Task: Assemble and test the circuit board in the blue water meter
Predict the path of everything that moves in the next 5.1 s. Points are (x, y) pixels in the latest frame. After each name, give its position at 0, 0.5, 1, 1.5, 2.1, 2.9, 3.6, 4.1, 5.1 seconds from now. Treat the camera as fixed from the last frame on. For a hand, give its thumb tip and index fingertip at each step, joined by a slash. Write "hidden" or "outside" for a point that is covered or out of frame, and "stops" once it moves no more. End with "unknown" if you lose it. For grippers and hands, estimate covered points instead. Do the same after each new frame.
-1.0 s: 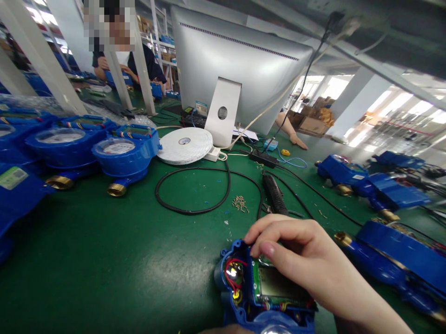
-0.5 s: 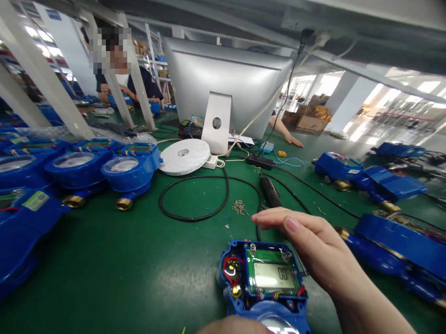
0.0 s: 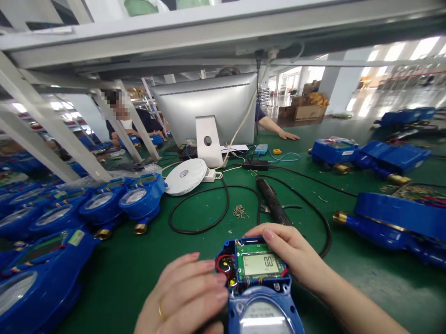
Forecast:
left hand: (209, 294)/(219, 283) (217, 259)/(226, 249) (233, 246)/(247, 241) (237, 246)/(245, 244) (236, 246)/(246, 243) (224, 246)/(240, 227) (215, 269)/(225, 266) (229, 260)/(227, 266) (231, 254)/(233, 257)
right hand: (259, 231)/(246, 242) (260, 230)/(246, 241) (262, 230)/(247, 241) (264, 229)/(256, 250) (263, 229)/(251, 245) (261, 231)/(249, 246) (257, 231)/(245, 241) (257, 231)/(244, 241) (267, 225)/(246, 241)

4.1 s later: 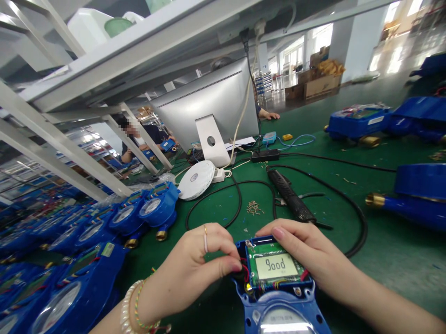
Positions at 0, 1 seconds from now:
left hand: (241, 264)/(239, 271) (244, 257)/(247, 259)
right hand: (267, 230)/(256, 241) (277, 222)/(258, 241)

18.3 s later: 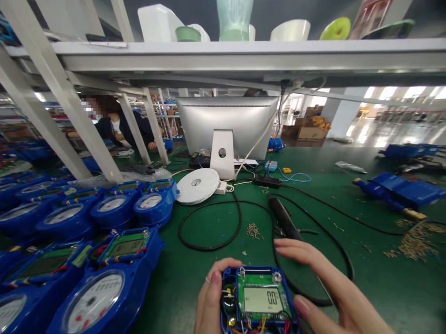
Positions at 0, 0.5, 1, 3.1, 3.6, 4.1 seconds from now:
blue water meter: (256, 308) (270, 309) (302, 328) (267, 290) (261, 292) (271, 315)
green LCD circuit board in blue frame: (262, 298) (273, 305) (269, 309) hidden hidden (314, 277)
left hand: (219, 268)/(239, 268) (224, 266)/(249, 272) (225, 264)/(248, 274) (230, 278)/(253, 275) (230, 281)/(251, 272) (226, 279)/(249, 276)
right hand: (296, 299)/(285, 256) (294, 256)/(266, 272) (305, 259)/(274, 261) unknown

